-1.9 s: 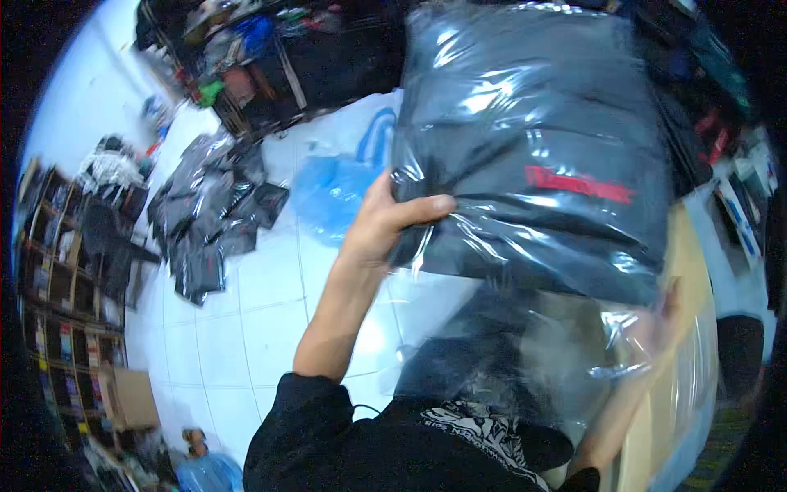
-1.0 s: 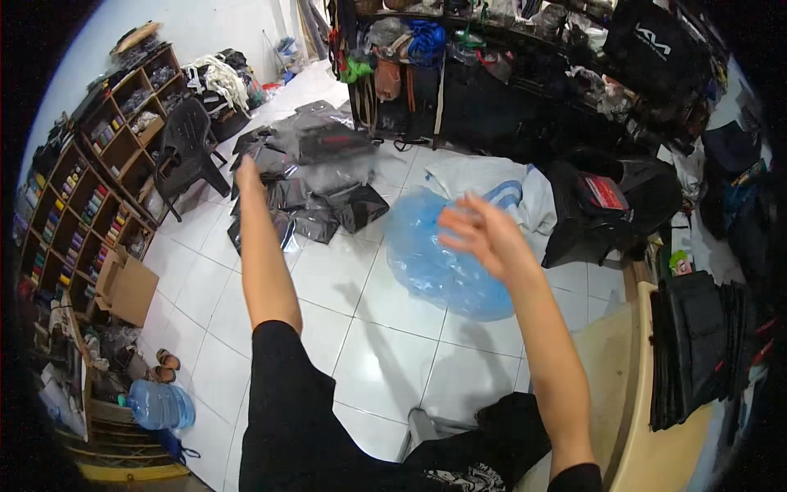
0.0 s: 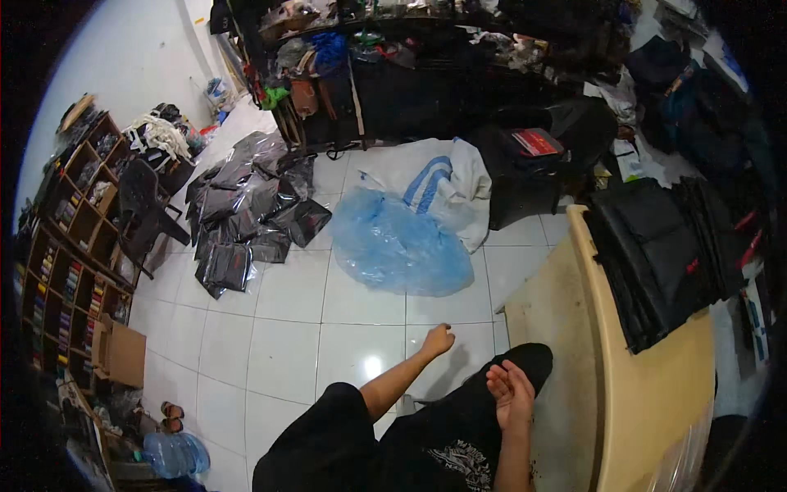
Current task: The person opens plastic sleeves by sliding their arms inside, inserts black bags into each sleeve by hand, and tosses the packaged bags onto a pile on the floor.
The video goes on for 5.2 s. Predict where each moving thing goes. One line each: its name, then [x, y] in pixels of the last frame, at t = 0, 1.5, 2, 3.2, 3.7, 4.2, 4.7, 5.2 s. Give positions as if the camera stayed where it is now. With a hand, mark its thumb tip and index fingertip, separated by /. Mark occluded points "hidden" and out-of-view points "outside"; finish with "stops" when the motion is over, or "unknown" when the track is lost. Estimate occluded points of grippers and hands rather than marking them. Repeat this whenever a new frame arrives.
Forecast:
clear plastic sleeve: hidden [653, 481] [666, 485] outside [667, 438] [655, 443] [667, 443] [678, 431]
left hand: [451, 336]/[447, 329] [668, 449]/[681, 434] [661, 462]/[664, 465] [614, 460]/[615, 459] [653, 409]/[645, 405] [633, 425]/[652, 405] [658, 450]/[656, 447] [726, 364]/[725, 375]
right hand: [516, 371]/[506, 363] [652, 486]/[664, 483] outside unknown

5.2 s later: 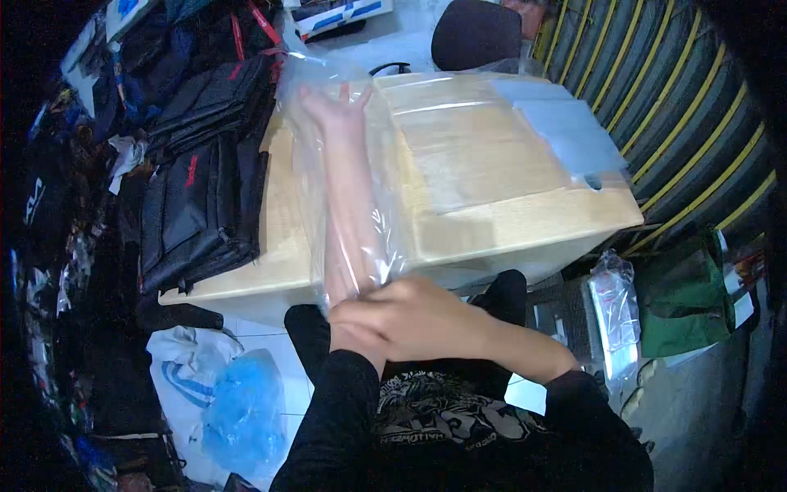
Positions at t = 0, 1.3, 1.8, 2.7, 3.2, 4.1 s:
clear plastic sleeve: [347, 178] [388, 188] [350, 175] [378, 200] [363, 200] [364, 176]
left hand: [304, 95]/[328, 87] [307, 125]/[348, 85] [252, 136]/[279, 86] [250, 147]/[254, 113] [262, 126]/[268, 103] [343, 131]/[345, 120]
right hand: [356, 335]/[342, 318] [432, 120]/[433, 116] [367, 81]/[366, 64] [400, 98]/[432, 82] [399, 100]/[421, 87] [352, 181]/[395, 125]

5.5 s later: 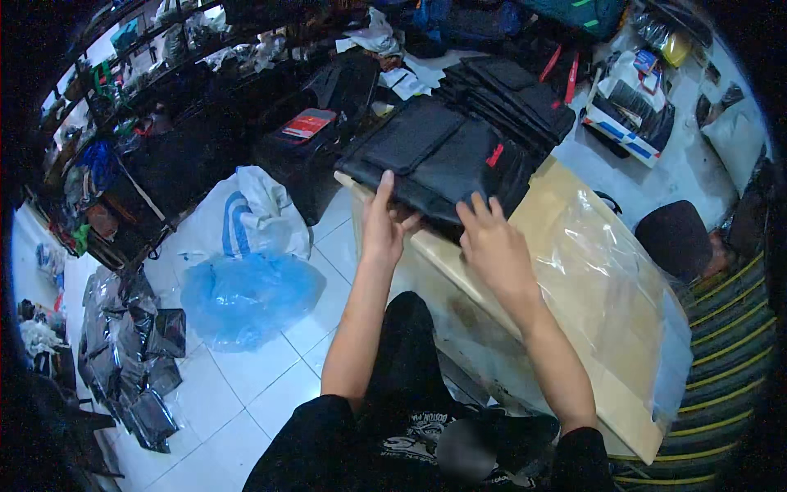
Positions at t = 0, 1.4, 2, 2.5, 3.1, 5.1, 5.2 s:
clear plastic sleeve: [590, 268] [590, 268] [590, 268] [590, 268] [598, 307] [611, 276] [604, 279]
black bag with red ViewSonic logo: [437, 160] [355, 277] [385, 285] [585, 383] [578, 464] [560, 363] [562, 357]
left hand: [389, 178]/[396, 181] [291, 324]/[278, 289] [360, 345]/[354, 329] [474, 345]/[479, 324] [523, 310]/[547, 304] [555, 329]/[557, 325] [540, 330]/[544, 323]
right hand: [470, 234]/[466, 206] [419, 315]/[426, 266] [383, 350]/[407, 320] [533, 427]/[545, 368] [559, 491]/[582, 440] [613, 351]/[625, 319] [618, 349]/[621, 321]

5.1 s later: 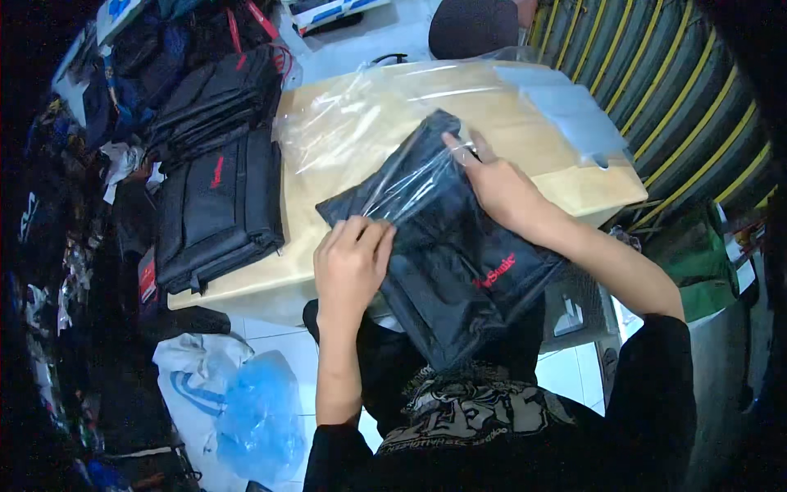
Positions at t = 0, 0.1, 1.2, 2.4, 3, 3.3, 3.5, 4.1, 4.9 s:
clear plastic sleeve: [369, 141] [373, 148] [430, 142] [420, 179] [435, 179] [453, 178] [451, 177] [452, 178] [474, 177]
black bag with red ViewSonic logo: [440, 240] [437, 233] [457, 229] [427, 187] [428, 164] [446, 169] [455, 165] [448, 162] [456, 145]
left hand: [388, 232]/[384, 228] [385, 242]/[382, 233] [395, 234]/[393, 222] [456, 301]/[470, 272] [464, 301]/[483, 274] [479, 278]/[492, 252] [525, 233]/[540, 197] [518, 141]/[507, 137] [514, 258]/[519, 232]
right hand: [478, 176]/[455, 140] [482, 168]/[454, 145] [556, 281]/[545, 263] [442, 220]/[430, 217] [473, 192]/[447, 189] [503, 195]/[495, 199] [523, 196]/[510, 188] [500, 179]/[505, 173] [527, 169]/[490, 160]

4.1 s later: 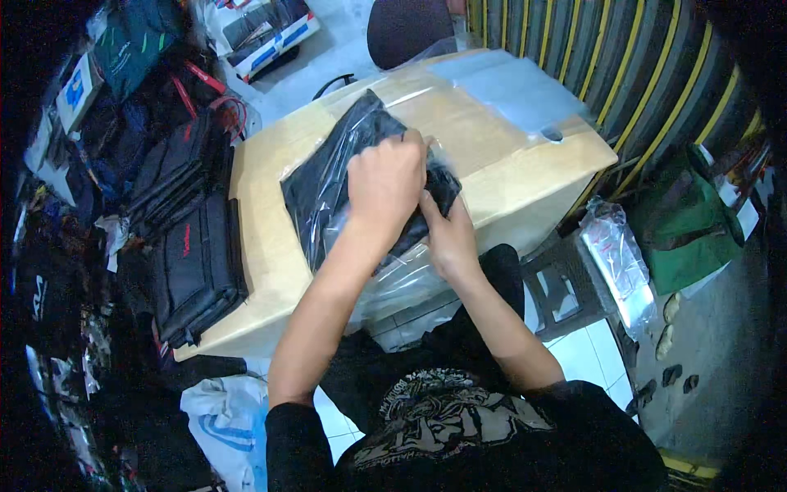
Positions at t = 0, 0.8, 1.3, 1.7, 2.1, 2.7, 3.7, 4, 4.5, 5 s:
clear plastic sleeve: [363, 209] [377, 204] [378, 213] [376, 225] [381, 222] [406, 254] [420, 260] [432, 256] [419, 248] [418, 251]
black bag with red ViewSonic logo: [363, 191] [370, 171] [364, 179] [364, 179] [369, 184] [396, 219] [417, 230] [427, 230] [414, 224] [413, 230]
left hand: [421, 151]/[409, 151] [429, 278]/[428, 251] [387, 317]/[376, 282] [328, 340]/[323, 322] [355, 347]/[354, 342] [362, 358]/[369, 336] [397, 171]/[379, 148] [404, 175]/[387, 153] [404, 277]/[397, 233] [372, 316]/[372, 311]
right hand: [422, 192]/[436, 181] [455, 171]/[415, 172] [412, 204]/[394, 216] [477, 297]/[473, 278] [501, 269]/[497, 273] [529, 340]/[522, 322] [412, 167]/[422, 137] [420, 170]/[430, 141] [472, 263]/[469, 220] [510, 278]/[508, 278]

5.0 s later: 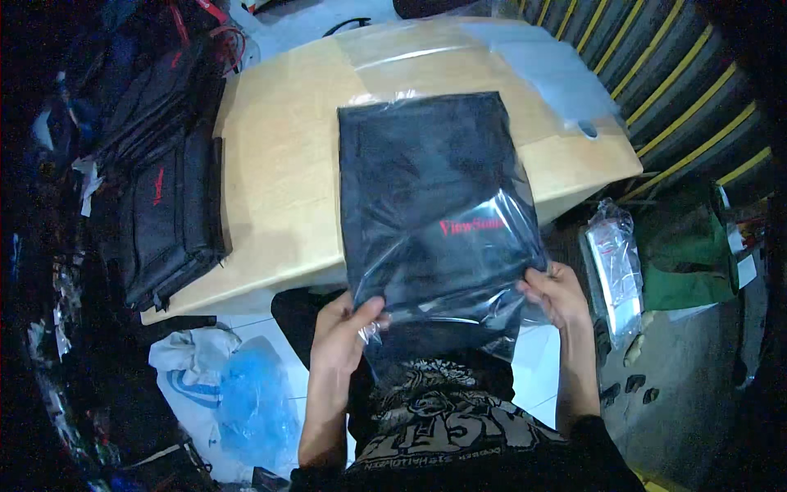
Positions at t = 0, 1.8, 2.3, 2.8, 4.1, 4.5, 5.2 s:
clear plastic sleeve: [437, 228] [344, 401] outside outside hidden hidden hidden
black bag with red ViewSonic logo: [434, 203] [340, 402] outside outside hidden hidden hidden
clear plastic sleeve: hidden hidden hidden hidden [443, 82] [435, 86] [432, 96]
left hand: [371, 297]/[370, 288] [349, 435]/[342, 428] outside outside [431, 174]/[430, 151] [408, 173]/[413, 161] [403, 186]/[419, 163]
right hand: [526, 272]/[522, 270] [307, 373]/[310, 373] outside [250, 429]/[252, 428] [474, 157]/[474, 146] [472, 162]/[470, 152] [493, 53]/[494, 54]

